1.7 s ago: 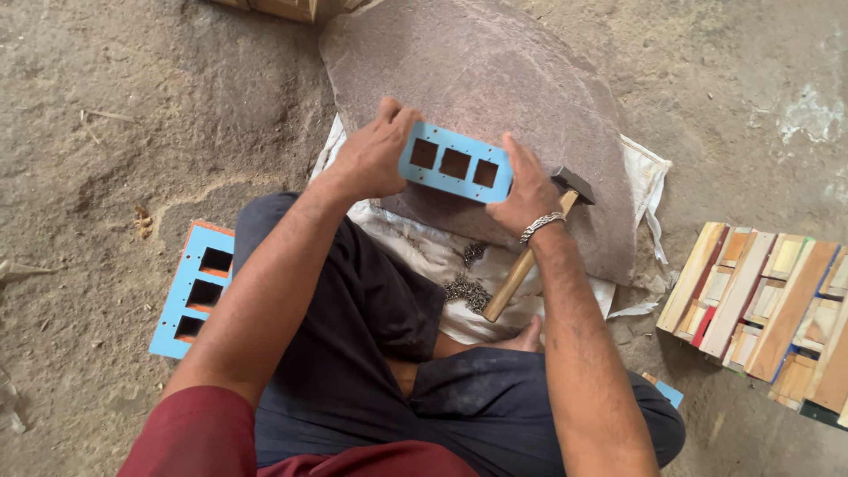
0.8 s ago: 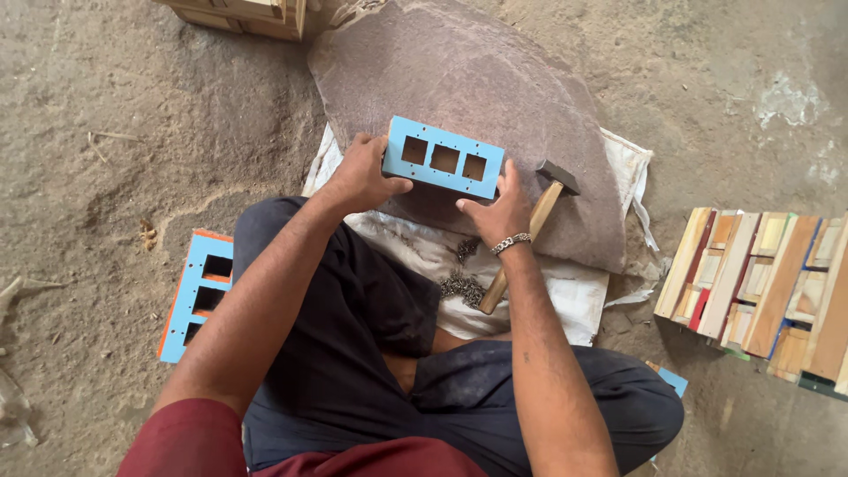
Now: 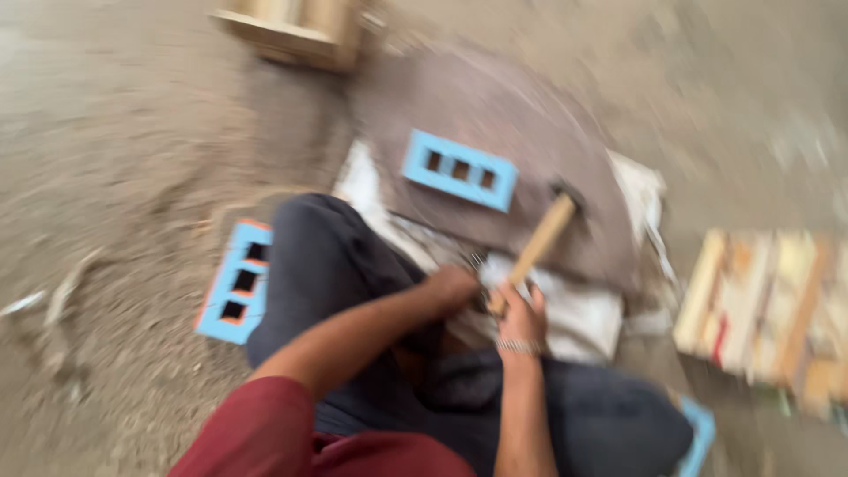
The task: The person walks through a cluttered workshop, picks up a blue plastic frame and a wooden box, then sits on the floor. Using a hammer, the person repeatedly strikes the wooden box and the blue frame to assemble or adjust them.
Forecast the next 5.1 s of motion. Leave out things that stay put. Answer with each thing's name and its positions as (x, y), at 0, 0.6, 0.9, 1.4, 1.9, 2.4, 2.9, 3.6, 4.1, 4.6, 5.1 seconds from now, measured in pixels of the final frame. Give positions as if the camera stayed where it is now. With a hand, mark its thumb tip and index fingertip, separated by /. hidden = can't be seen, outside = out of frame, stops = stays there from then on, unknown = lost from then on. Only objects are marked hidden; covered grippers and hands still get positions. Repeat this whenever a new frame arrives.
hammer with wooden handle: (537, 248) (543, 240) (539, 246) (537, 243) (536, 237) (554, 230) (526, 227) (513, 215) (517, 219) (672, 272) (508, 213)
left hand: (462, 299)/(465, 294) (486, 274)/(482, 268) (463, 230)/(463, 228) (479, 160)/(483, 152) (485, 167)/(488, 162) (487, 164)/(492, 160) (483, 169)/(489, 144) (487, 168)/(487, 136) (485, 169)/(485, 130) (475, 159)/(479, 132) (476, 158)/(476, 138)
right hand: (506, 282)/(525, 273) (526, 266)/(524, 261) (515, 276)/(518, 269) (507, 272)/(512, 265) (512, 260)/(513, 251) (531, 228)/(532, 225) (506, 274)/(540, 245) (496, 269)/(523, 237) (500, 266)/(528, 236) (568, 270)/(618, 258) (491, 266)/(518, 236)

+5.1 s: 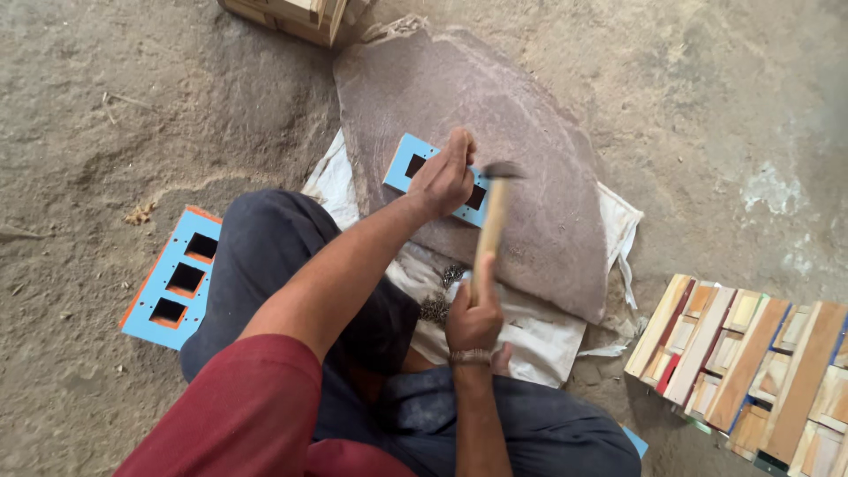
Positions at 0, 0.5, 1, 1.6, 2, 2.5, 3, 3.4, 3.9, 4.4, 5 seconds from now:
wooden box with blue three-hole faceplate: (443, 182) (443, 182) (451, 185) (459, 192) stops
hammer with wooden handle: (490, 232) (511, 285) (512, 279) (512, 287) (511, 288) (511, 287) (511, 287) (511, 290) (507, 262) (474, 230) (471, 223)
left hand: (465, 166)/(468, 145) (453, 148)/(471, 128) (394, 189)/(433, 120) (433, 315)/(440, 299) (432, 312)/(432, 305) (446, 298)/(442, 296) (437, 158)/(442, 155) (439, 156)/(442, 151) (447, 161)/(451, 159) (446, 159)/(456, 146) (446, 159)/(452, 126)
right hand: (465, 283)/(496, 256) (487, 307)/(516, 289) (498, 293)/(514, 277) (501, 297)/(515, 280) (500, 296)/(514, 280) (499, 297)/(514, 282) (495, 298)/(513, 282) (497, 303)/(516, 288) (470, 312)/(509, 287) (451, 283)/(485, 249) (451, 279)/(480, 246)

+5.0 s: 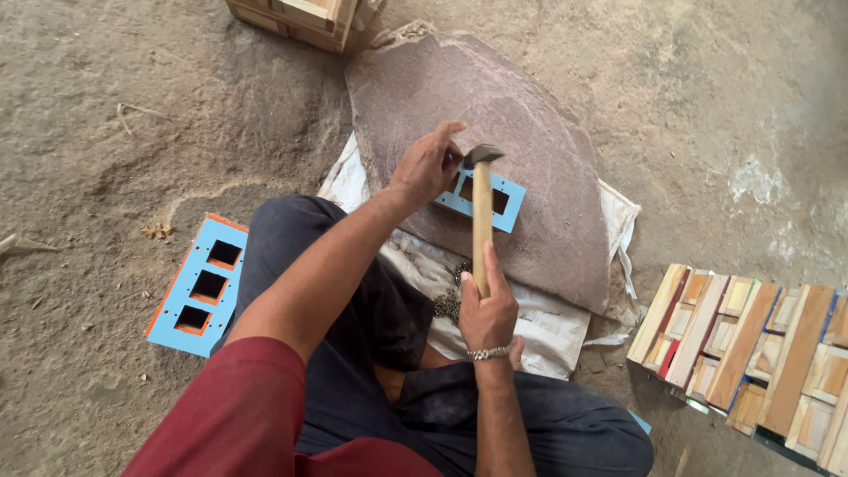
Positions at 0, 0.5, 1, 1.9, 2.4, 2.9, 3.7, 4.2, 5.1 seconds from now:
wooden box with blue three-hole faceplate: (472, 192) (472, 192) (472, 192) (472, 192) (444, 153) (477, 196) (460, 195) stops
hammer with wooden handle: (482, 221) (488, 224) (731, 385) (516, 249) (524, 287) (516, 283) (498, 264) (502, 270) (498, 273)
left hand: (455, 160)/(462, 127) (455, 161)/(459, 124) (448, 145)/(452, 120) (451, 154)/(454, 133) (455, 201)/(432, 135) (447, 195)/(481, 157) (448, 309)/(450, 300) (457, 303)/(448, 298) (469, 183)/(468, 181)
right hand: (465, 276)/(492, 243) (470, 280)/(497, 250) (579, 312)/(608, 302) (488, 303)/(521, 280) (494, 305)/(528, 289) (489, 299)/(523, 286) (471, 293)/(505, 271) stops

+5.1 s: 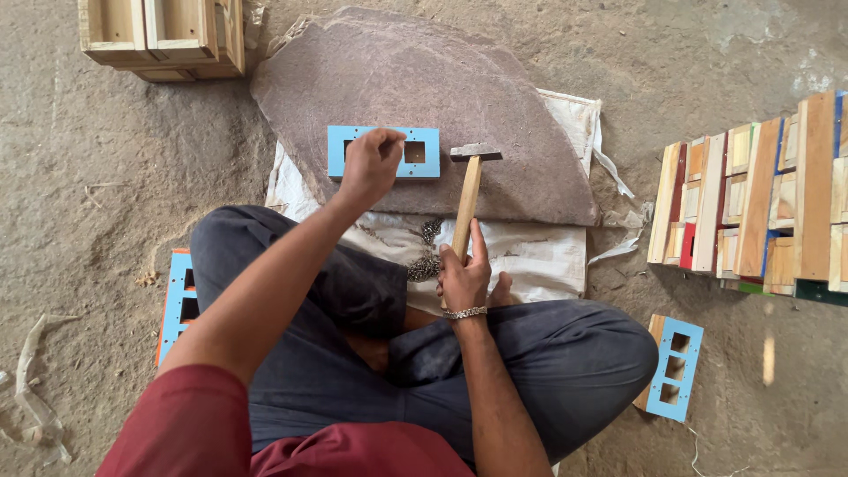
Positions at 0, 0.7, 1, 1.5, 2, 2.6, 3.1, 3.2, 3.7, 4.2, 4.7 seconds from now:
wooden box with blue three-hole faceplate: (383, 152) (383, 152) (383, 152) (383, 152) (383, 152) (383, 152) (383, 152) (383, 152) (383, 152) (383, 152) (413, 152)
hammer with wooden handle: (464, 216) (465, 214) (473, 205) (455, 183) (459, 178) (504, 123) (470, 162) (494, 147) (451, 177) (492, 218) (505, 221)
left hand: (401, 141)/(402, 139) (414, 134)/(416, 128) (418, 136)/(421, 132) (420, 135)/(419, 114) (418, 138)/(406, 105) (404, 131)/(395, 99) (405, 131)/(396, 104) (405, 130)/(395, 103) (405, 130)/(395, 103) (387, 114)/(381, 87) (372, 183)/(379, 107)
right hand: (443, 247)/(474, 219) (443, 250)/(474, 222) (449, 250)/(480, 218) (449, 240)/(470, 199) (452, 239)/(473, 199) (475, 208)/(516, 168) (464, 233)/(487, 198) (466, 222)/(492, 193) (452, 229)/(464, 196) (472, 258)/(502, 225) (487, 235)/(513, 218)

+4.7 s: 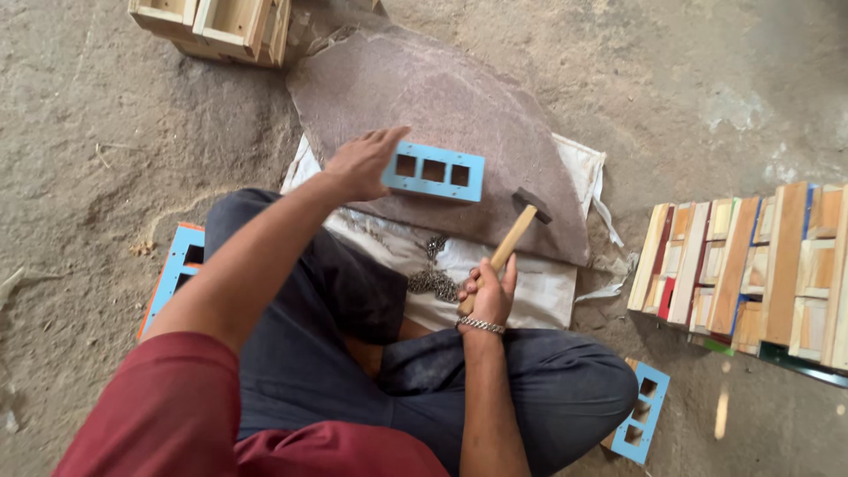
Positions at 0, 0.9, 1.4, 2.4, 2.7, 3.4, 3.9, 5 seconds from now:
hammer with wooden handle: (504, 250) (499, 254) (500, 256) (458, 224) (456, 210) (449, 203) (669, 267) (466, 206)
left hand: (385, 193)/(405, 124) (441, 283)/(438, 281) (404, 147)/(409, 145) (421, 154)/(427, 150) (421, 150)/(427, 132) (419, 151)/(417, 113) (405, 144)/(405, 112) (407, 134)/(405, 113)
right hand: (486, 261)/(511, 249) (483, 263)/(507, 248) (483, 264)/(509, 253) (442, 276)/(469, 242) (446, 267)/(465, 229) (439, 252)/(456, 213) (488, 249)/(495, 239) (451, 257)/(477, 227)

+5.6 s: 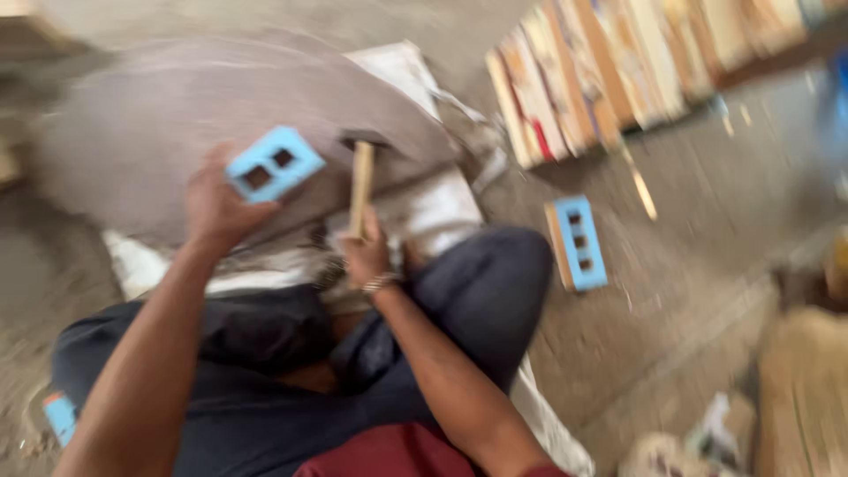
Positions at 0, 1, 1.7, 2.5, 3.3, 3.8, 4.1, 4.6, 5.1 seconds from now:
wooden box with blue three-hole faceplate: (262, 174) (566, 254) (544, 248) (548, 246) stops
hammer with wooden handle: (360, 189) (357, 209) (357, 209) (357, 209) (369, 224) (361, 209) (357, 214) (365, 207) (327, 149)
plain open wooden box: (29, 27) (29, 27) (29, 27) (29, 27) outside (137, 131) (202, 194) (196, 180) (215, 191)
left hand: (274, 203)/(227, 142) (312, 269)/(306, 258) (316, 271)/(308, 263) (323, 242)/(321, 236) (15, 62)/(8, 25) (173, 145)/(197, 125) (239, 198)/(224, 177) (202, 190)/(185, 170) (207, 214)/(190, 160)
right hand: (336, 229)/(352, 201) (574, 274)/(587, 258) (531, 261)/(541, 249) (481, 196)/(495, 175) (350, 266)/(387, 246) (343, 244)/(349, 236) (341, 238)/(345, 232) (355, 214)/(356, 235) (339, 235)/(352, 201)

